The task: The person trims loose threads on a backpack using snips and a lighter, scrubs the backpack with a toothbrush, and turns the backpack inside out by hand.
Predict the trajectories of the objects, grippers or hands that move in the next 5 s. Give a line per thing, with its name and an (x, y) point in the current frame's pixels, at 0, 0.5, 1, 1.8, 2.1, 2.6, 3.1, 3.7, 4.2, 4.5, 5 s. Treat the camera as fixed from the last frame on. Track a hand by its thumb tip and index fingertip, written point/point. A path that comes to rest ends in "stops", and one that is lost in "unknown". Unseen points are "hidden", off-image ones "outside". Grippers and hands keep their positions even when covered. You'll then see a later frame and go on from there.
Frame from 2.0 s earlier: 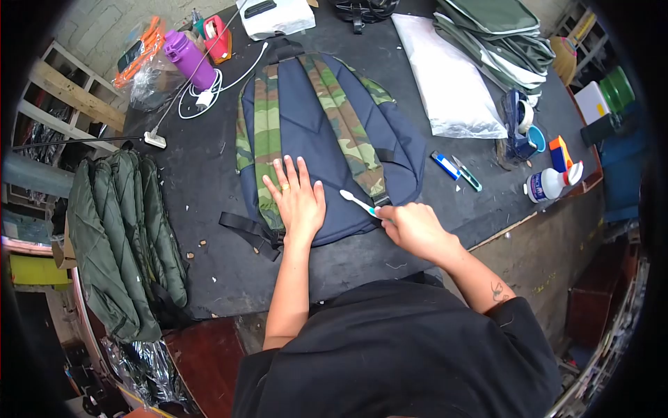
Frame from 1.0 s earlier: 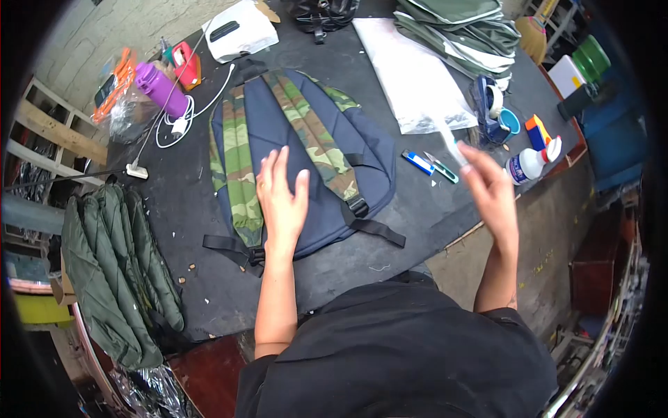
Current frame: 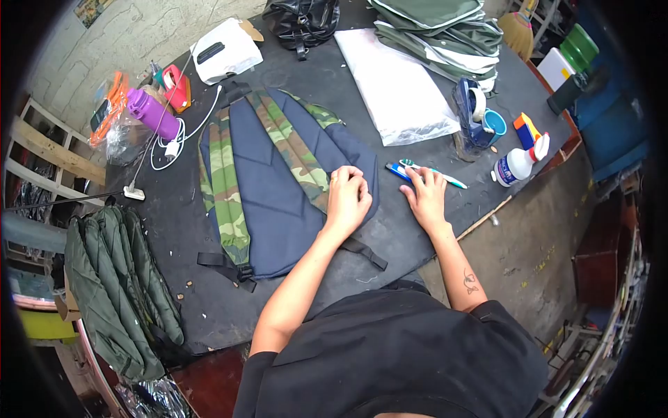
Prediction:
camouflage and navy backpack: (284, 180) (285, 184) (286, 184) (282, 188) (281, 189) (287, 185) (294, 212) (286, 203) (285, 219) stops
teal thread snips: (428, 178) (430, 178) (440, 181) (366, 200) (373, 177) (383, 140) (306, 121) (304, 89) (299, 103) (291, 103) (258, 117)
blue lighter: (399, 171) (414, 165) stops
left hand: (358, 188)/(361, 185) (353, 199)/(354, 195) (364, 200)/(365, 194) (351, 202)/(349, 196) (355, 202)/(353, 194) (275, 172)/(272, 166) (284, 242)/(282, 237) (237, 83)/(240, 81) (234, 122)/(237, 114) (238, 124)/(237, 121) (233, 106)/(238, 112)
right hand: (409, 186)/(411, 170) (434, 186)/(439, 177) (440, 174)/(440, 175) (372, 206)/(378, 198) (373, 205)/(375, 202) (368, 145)/(376, 134) (303, 133)/(308, 133) (289, 118)/(287, 103) (281, 128)/(276, 116) (274, 126)/(273, 120) (264, 122)/(266, 110)

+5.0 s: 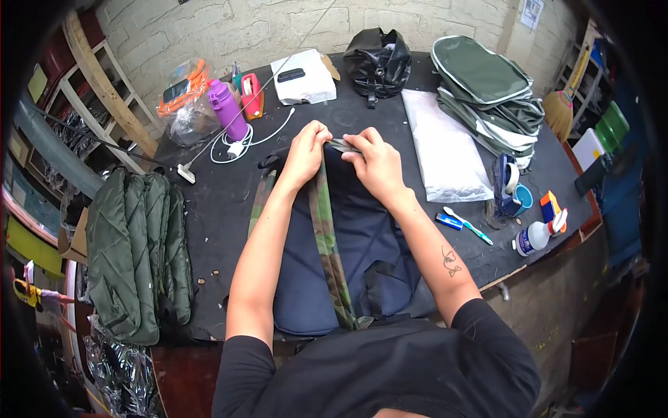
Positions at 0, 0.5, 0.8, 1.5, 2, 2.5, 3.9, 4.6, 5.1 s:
teal thread snips: (343, 146) (359, 136) (370, 140) (367, 140) (360, 143) (350, 162) (367, 133) (344, 147) (329, 155)
left hand: (324, 131)/(325, 137) (324, 132)/(323, 137) (345, 142)/(347, 142) (340, 140)/(343, 140) (343, 151)/(341, 147) (339, 145)/(333, 152) (329, 118)/(330, 123) (290, 163)/(294, 164) (220, 316)/(197, 301)
right hand: (348, 152)/(352, 142) (357, 141)/(358, 134) (358, 147)/(356, 149) (353, 150)/(354, 157) (346, 152)/(344, 157) (348, 168)/(357, 162) (354, 144)/(360, 138) (374, 149)/(377, 152) (300, 146)/(308, 145)

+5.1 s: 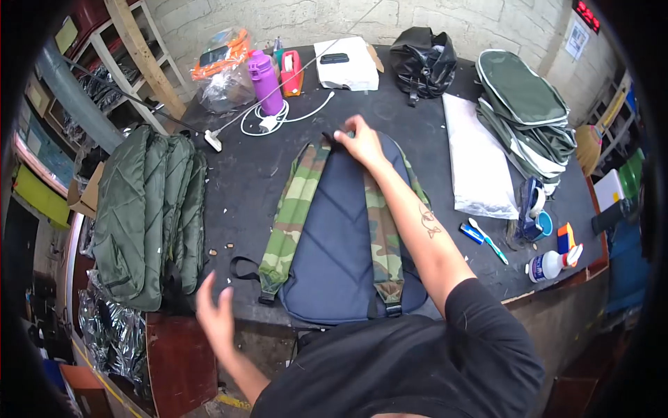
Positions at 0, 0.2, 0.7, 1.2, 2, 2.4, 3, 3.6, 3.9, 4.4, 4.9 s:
camouflage and navy backpack: (349, 228) (351, 227) (358, 236) (358, 238) (359, 238) (356, 230) (364, 224) stops
white and teal toothbrush: (488, 240) (488, 240) (488, 240) (488, 240) (488, 240) (488, 240) (488, 240) (480, 238) (507, 238) (556, 244) hidden
teal thread snips: (369, 146) (363, 148) (383, 183) (371, 130) (378, 130) (394, 126) (437, 196) (464, 252) stops
left hand: (230, 293)/(208, 274) (301, 278)/(288, 251) (355, 152)/(357, 135) (344, 139)/(343, 134) (354, 139)/(354, 138) (299, 104)/(304, 105) (218, 287)/(214, 283) (280, 253)/(274, 243) (276, 254)/(276, 247) (288, 247)/(281, 237) (302, 261)/(292, 244)
right hand: (341, 131)/(349, 132) (347, 155)/(352, 154) (364, 191)/(365, 191) (364, 140)/(375, 125) (367, 142)/(383, 127) (376, 130)/(393, 120) (441, 176)/(450, 169) (487, 249)/(494, 242) (510, 244)/(511, 245) (561, 253)/(563, 247) (561, 219)/(561, 221)

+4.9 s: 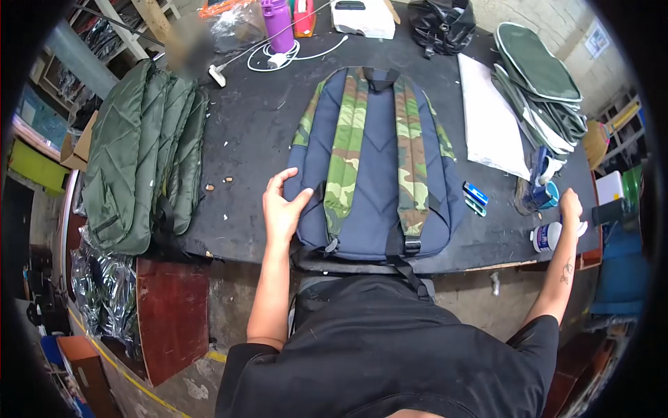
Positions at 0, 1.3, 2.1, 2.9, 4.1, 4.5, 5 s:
camouflage and navy backpack: (376, 167) (377, 174) (372, 179) (369, 179) (367, 187) stops
white and teal toothbrush: hidden (554, 209) (554, 206) (424, 129) (441, 167) (439, 171) (445, 177)
left hand: (310, 191)/(300, 172) (374, 224)/(372, 189) (400, 219)/(412, 186) (403, 214)/(411, 187) (403, 216)/(410, 188) (401, 217)/(408, 189) (401, 208)/(404, 177)
right hand: (568, 194)/(567, 197) (547, 220)/(557, 211) (538, 219)/(550, 209) (424, 148)/(422, 140) (443, 189)/(441, 180) (435, 193)/(438, 185) (453, 190)/(450, 186)

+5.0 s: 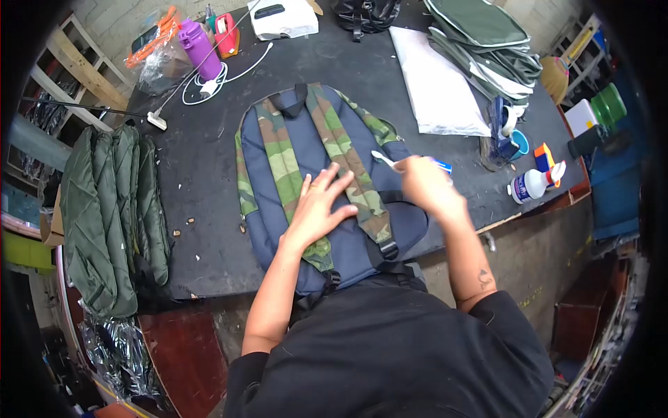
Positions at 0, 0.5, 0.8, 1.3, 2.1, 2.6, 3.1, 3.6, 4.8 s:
camouflage and navy backpack: (326, 186) (327, 186) (327, 186) (328, 186) (324, 180) (321, 175) (321, 177) (321, 177) outside
white and teal toothbrush: (390, 163) (340, 189) (336, 179) (361, 229) (252, 148) (251, 143) (250, 142) (268, 194) (474, 114)
right hand: (407, 171)/(403, 167) (351, 193)/(344, 184) (353, 193)/(345, 182) (394, 233)/(379, 228) (270, 159)/(266, 150) (265, 154)/(263, 144) (266, 156)/(264, 149) (287, 200)/(285, 195) (466, 133)/(469, 119)

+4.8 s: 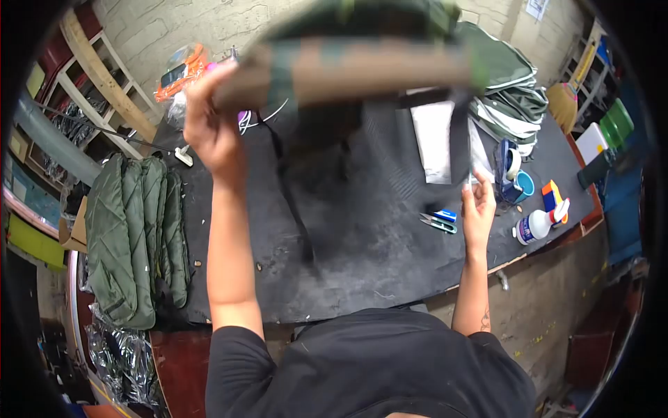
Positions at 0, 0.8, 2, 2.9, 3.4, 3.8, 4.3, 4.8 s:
camouflage and navy backpack: (350, 68) (319, 162) (320, 201) (322, 204) (322, 212) (318, 220) (318, 225) hidden
white and teal toothbrush: (472, 167) (356, 184) (346, 220) (364, 185) (360, 184) (344, 202) (375, 186) (377, 182)
left hand: (229, 97)/(233, 73) (348, 247)/(351, 223) (336, 249)/(297, 215) (338, 205)/(338, 195) (306, 185)/(299, 180) (287, 182)/(283, 166) (363, 225)/(351, 188) unknown
right hand: (463, 186)/(467, 171) (371, 207)/(370, 189) (368, 235)/(357, 222) (362, 212)/(372, 204) (340, 218)/(358, 211) (356, 231)/(360, 221) (391, 210)/(387, 198) (389, 207)/(384, 200)

